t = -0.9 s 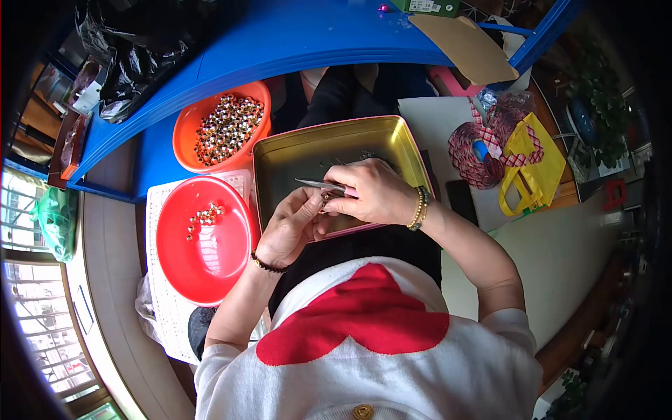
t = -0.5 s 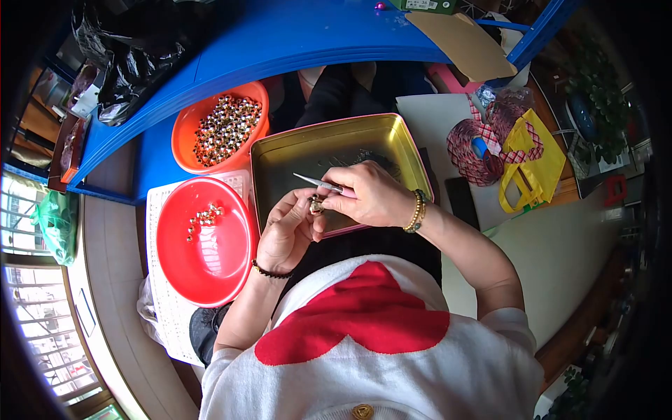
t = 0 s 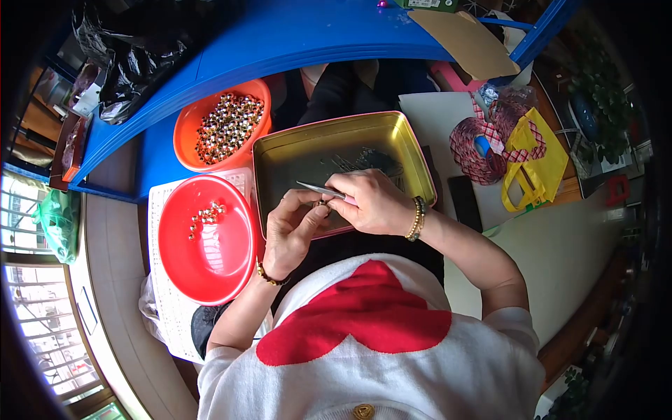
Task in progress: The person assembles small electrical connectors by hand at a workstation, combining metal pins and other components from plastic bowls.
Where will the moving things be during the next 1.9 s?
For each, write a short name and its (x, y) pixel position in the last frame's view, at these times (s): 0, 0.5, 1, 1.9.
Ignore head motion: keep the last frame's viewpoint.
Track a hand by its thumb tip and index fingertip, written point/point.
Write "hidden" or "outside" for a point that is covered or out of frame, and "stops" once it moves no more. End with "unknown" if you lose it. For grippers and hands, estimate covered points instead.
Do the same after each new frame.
small pink-handled thread snips: (330, 193) (347, 191) (324, 202) (328, 213)
small shiny gold bead component: (320, 205) (298, 204) (304, 209) (314, 220)
left hand: (321, 210)/(323, 200) (288, 195)/(292, 195) (290, 194)/(295, 196) (302, 212)/(303, 208)
right hand: (333, 203)/(339, 196) (364, 201)/(364, 193) (337, 207)/(332, 197) (341, 222)/(337, 205)

